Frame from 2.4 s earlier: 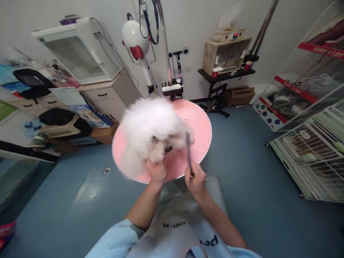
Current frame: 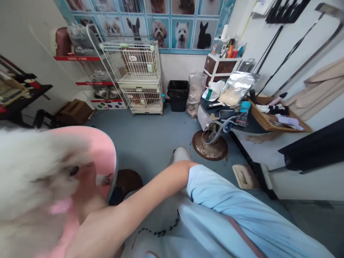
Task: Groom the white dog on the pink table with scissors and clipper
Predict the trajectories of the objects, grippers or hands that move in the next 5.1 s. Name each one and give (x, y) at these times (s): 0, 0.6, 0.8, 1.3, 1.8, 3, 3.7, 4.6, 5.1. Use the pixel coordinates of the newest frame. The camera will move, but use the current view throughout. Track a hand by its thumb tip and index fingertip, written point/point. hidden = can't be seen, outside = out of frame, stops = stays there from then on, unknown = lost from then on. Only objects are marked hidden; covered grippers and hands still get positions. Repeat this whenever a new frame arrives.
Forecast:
white fluffy dog: hidden outside (12, 190) (7, 180) hidden hidden (59, 187) (48, 185) (40, 183)
purple grooming comb: hidden (72, 141) (122, 147) (115, 128) outside (58, 107) (19, 154) (90, 146) (96, 146)
curved metal scissors: hidden (96, 150) (129, 149) (133, 137) (59, 115) (66, 134) (56, 139) (102, 133) (148, 160)

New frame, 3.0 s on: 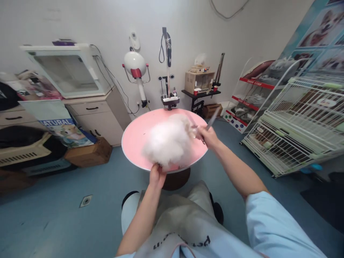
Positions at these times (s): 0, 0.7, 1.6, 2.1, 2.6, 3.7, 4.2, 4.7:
white fluffy dog: hidden (172, 141) (172, 138) (173, 136) (173, 132) (170, 131) (169, 131) hidden
purple grooming comb: (213, 119) (177, 125) (198, 142) (201, 143) stops
curved metal scissors: (199, 129) (193, 124) (208, 140) (204, 190) (193, 149) (196, 134) (192, 131) (184, 124)
right hand: (194, 126)/(192, 131) (188, 130)/(193, 135) (199, 147)/(200, 151) (196, 193)/(197, 195) (192, 158)/(192, 151) (201, 133)/(199, 128) (200, 132)/(197, 123) (198, 128)/(194, 117)

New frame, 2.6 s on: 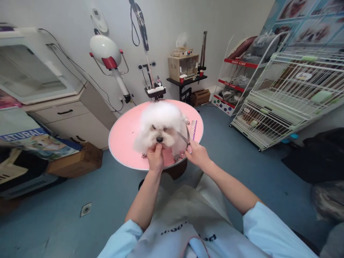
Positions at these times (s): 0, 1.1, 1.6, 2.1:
curved metal scissors: (187, 141) (188, 126) (183, 123) (173, 117)
right hand: (187, 150)/(186, 144) (194, 124)/(190, 119) (192, 123)/(188, 114) (189, 119)/(183, 107)

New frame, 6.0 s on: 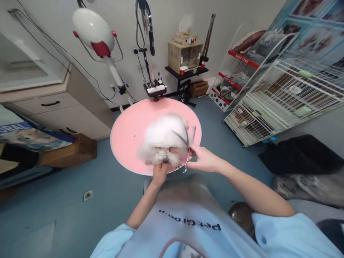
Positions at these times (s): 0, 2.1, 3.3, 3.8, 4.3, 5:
curved metal scissors: (188, 147) hidden (182, 125) (188, 133) (187, 157) (183, 153)
left hand: (167, 159)/(169, 156) (167, 159)/(165, 171) (166, 164)/(169, 170) (164, 166)/(167, 169) (166, 165)/(168, 172) (167, 164)/(170, 168)

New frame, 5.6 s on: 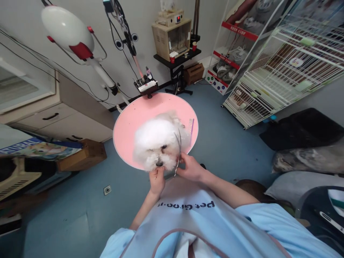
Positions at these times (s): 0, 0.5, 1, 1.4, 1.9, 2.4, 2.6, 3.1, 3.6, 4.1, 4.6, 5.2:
white fluffy dog: (160, 141) (159, 141) (159, 142) (158, 143) (157, 140) (159, 136) (160, 135) (159, 134) (158, 133) (158, 131) (155, 134) (149, 142)
curved metal scissors: (179, 153) (178, 150) (178, 149) (178, 151) (177, 163) (173, 154) (171, 154) (173, 156) (173, 155) (173, 152) (183, 148) (177, 145)
left hand: (162, 165)/(165, 171) (162, 166)/(166, 171) (161, 167)/(163, 173) (162, 166)/(161, 177) (161, 159)/(164, 167) (161, 155)/(164, 163) (160, 154)/(163, 161) (160, 153)/(163, 159) (160, 152)/(163, 160) (162, 149)/(165, 158) (164, 152)/(167, 161) (160, 160)/(162, 170)
right hand: (176, 169)/(175, 161) (180, 166)/(178, 162) (179, 165)/(177, 160) (176, 168)/(174, 162) (171, 174)/(170, 166) (168, 167)/(167, 162) (168, 166)/(168, 159) (169, 163)/(168, 155) (169, 162)/(168, 154) (169, 160)/(168, 154) (191, 162)/(187, 160) (194, 151)/(187, 151)

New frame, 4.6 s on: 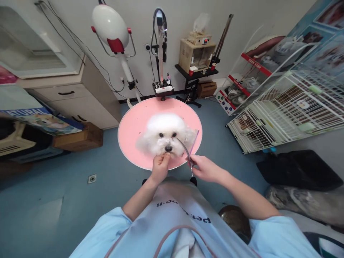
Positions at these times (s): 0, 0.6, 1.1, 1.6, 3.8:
white fluffy dog: (166, 134) (158, 140) (154, 143) hidden (165, 138)
curved metal scissors: (188, 154) (183, 150) (177, 150) (185, 143) hidden
left hand: (170, 153)/(169, 163) (164, 159)/(163, 170) (159, 162)/(163, 171) unknown
right hand: (192, 170)/(188, 166) (198, 159)/(191, 158) (194, 154)/(189, 155) (191, 156)/(185, 153) unknown

